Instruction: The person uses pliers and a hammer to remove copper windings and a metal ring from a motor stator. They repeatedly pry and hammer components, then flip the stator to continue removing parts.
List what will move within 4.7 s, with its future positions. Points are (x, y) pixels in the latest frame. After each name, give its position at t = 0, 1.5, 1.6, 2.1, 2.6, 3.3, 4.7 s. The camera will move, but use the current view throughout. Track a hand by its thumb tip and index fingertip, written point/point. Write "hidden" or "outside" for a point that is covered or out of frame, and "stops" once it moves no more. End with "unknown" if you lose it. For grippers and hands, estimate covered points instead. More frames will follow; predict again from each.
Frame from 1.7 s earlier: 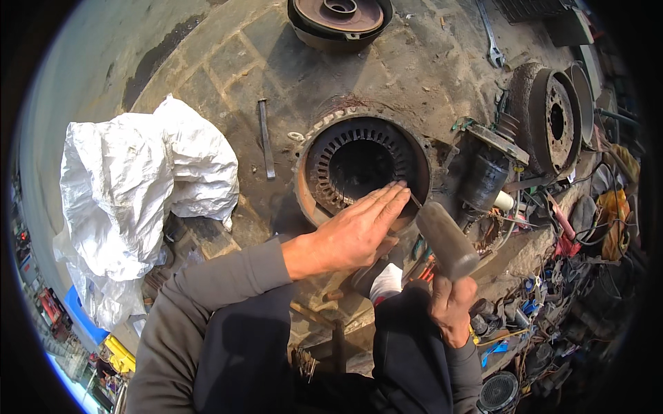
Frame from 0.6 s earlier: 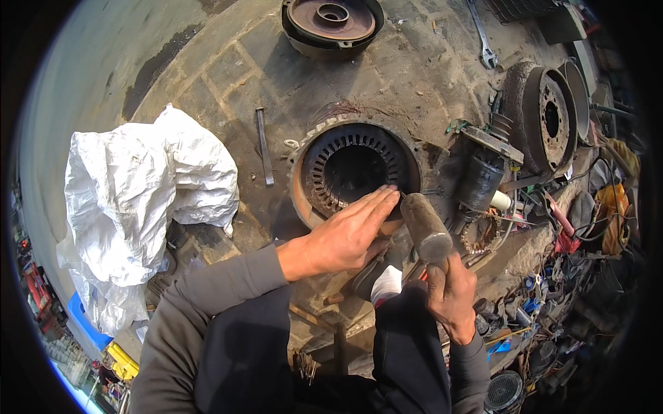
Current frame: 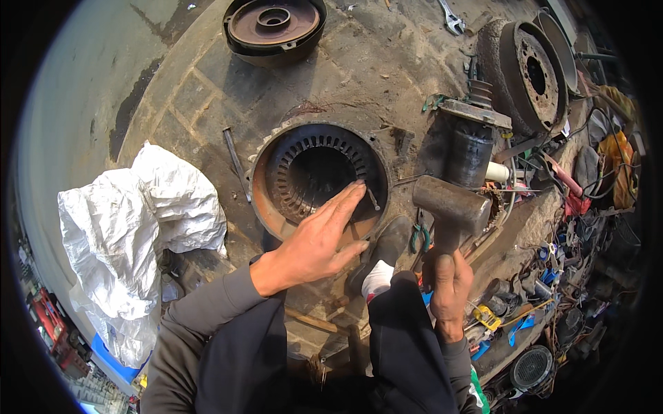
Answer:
steel hammer with wooden handle: (449, 226) (433, 215) (432, 214) (423, 221) (385, 241) (389, 239) (395, 222)
thin metal punch rod: (372, 199) (349, 185) (357, 188) (363, 176) hidden hidden hidden
left hand: (361, 245)/(363, 186) (349, 182)/(359, 169) (348, 183)/(361, 169) (349, 173)/(360, 162) (350, 189)/(357, 173) (348, 186)/(354, 175) (349, 178)/(350, 169)
right hand: (438, 254)/(428, 263) (430, 242)/(414, 253) (430, 242)/(415, 253) (418, 252)/(419, 251) (396, 269)/(412, 255) (401, 270)/(415, 257) (402, 257)/(411, 244)

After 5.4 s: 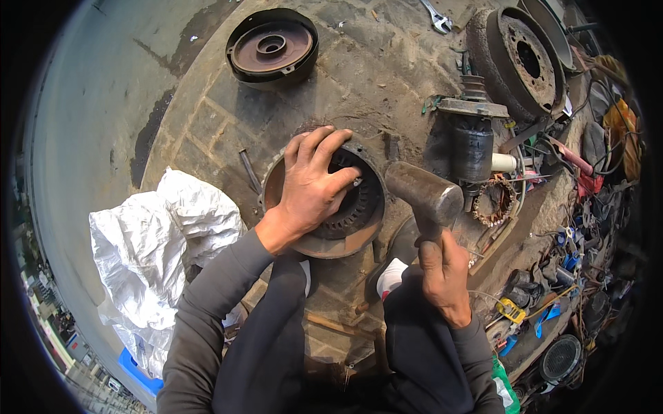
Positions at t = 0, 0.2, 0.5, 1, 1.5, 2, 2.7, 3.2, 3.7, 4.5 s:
steel hammer with wooden handle: (428, 211) (427, 202) (438, 204) (428, 194) (427, 187) hidden hidden (416, 191) (405, 192) (405, 191)
thin metal punch rod: (356, 182) (344, 192) (294, 168) (282, 176) (269, 165) (280, 174) (281, 180) (282, 160) (301, 161) (337, 172)
left hand: (349, 181)/(354, 174) (343, 186)/(348, 174) (300, 173)/(298, 161) (287, 181)/(280, 168) (276, 172)/(269, 159) (276, 162)/(265, 151) (275, 166)/(267, 152) (292, 163)/(283, 152) (305, 165)/(301, 154) (336, 172)/(337, 159)
right hand: (420, 242)/(423, 242) (424, 237)/(421, 244) (433, 235)/(422, 245) (430, 223)/(416, 241) (422, 207)/(412, 224) (426, 208)/(419, 215) (425, 201)/(417, 208) (410, 199)/(403, 214) (407, 202)/(400, 218) (405, 204)/(400, 218)

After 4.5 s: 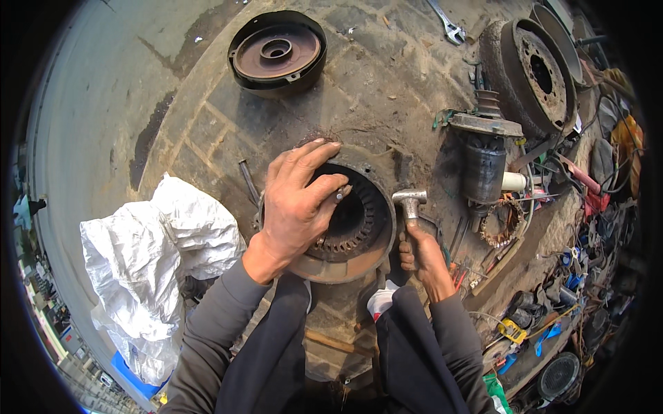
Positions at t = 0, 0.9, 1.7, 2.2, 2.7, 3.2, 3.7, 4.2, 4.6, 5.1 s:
steel hammer with wooden handle: (411, 210) (370, 235) (365, 236) (362, 229) (438, 210) (422, 211) (416, 213) (415, 210) stops
motor stator in round housing: (331, 213) (331, 213) (331, 213) (331, 213) (331, 213) (331, 213) (331, 213) (331, 213) (331, 213) (317, 214)
left hand: (341, 192)/(343, 179) (341, 195)/(345, 183) (347, 194)/(342, 179) (344, 190)/(341, 179) (341, 187)/(343, 177) (343, 184)/(328, 189) (335, 188)/(323, 195) (318, 195)/(323, 183) (263, 183)/(262, 168) (261, 191)/(257, 176)
right hand: (412, 223)/(405, 238) (397, 271)/(412, 257) (396, 264)/(410, 253) (396, 256)/(416, 256) (434, 247)/(430, 256) (417, 229)/(410, 246) (410, 223)/(402, 242) (413, 222)/(404, 239) (445, 262)/(448, 266) (431, 260)/(448, 249)

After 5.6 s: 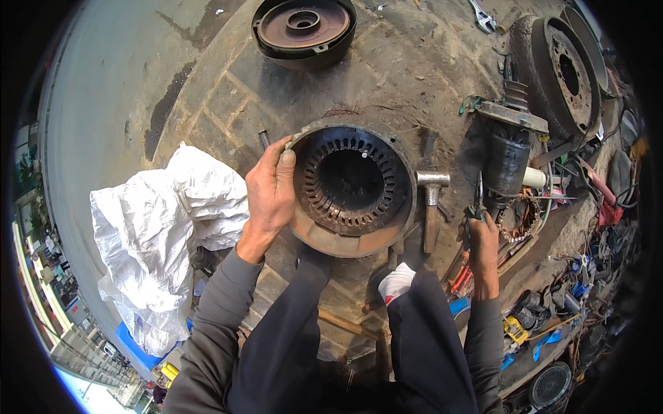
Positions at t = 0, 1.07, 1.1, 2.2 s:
green-handled pliers: (480, 202) (353, 247) (350, 248) (317, 244)
motor stator in round housing: (350, 188) (323, 196) (325, 196) (275, 182)
left hand: (291, 152)/(290, 139) (361, 154)/(368, 137) (362, 153)/(367, 135) (287, 198)/(284, 189)
right hand: (474, 220)/(469, 214) (391, 275)/(392, 268) (391, 280)/(391, 272) (378, 292)/(380, 295)

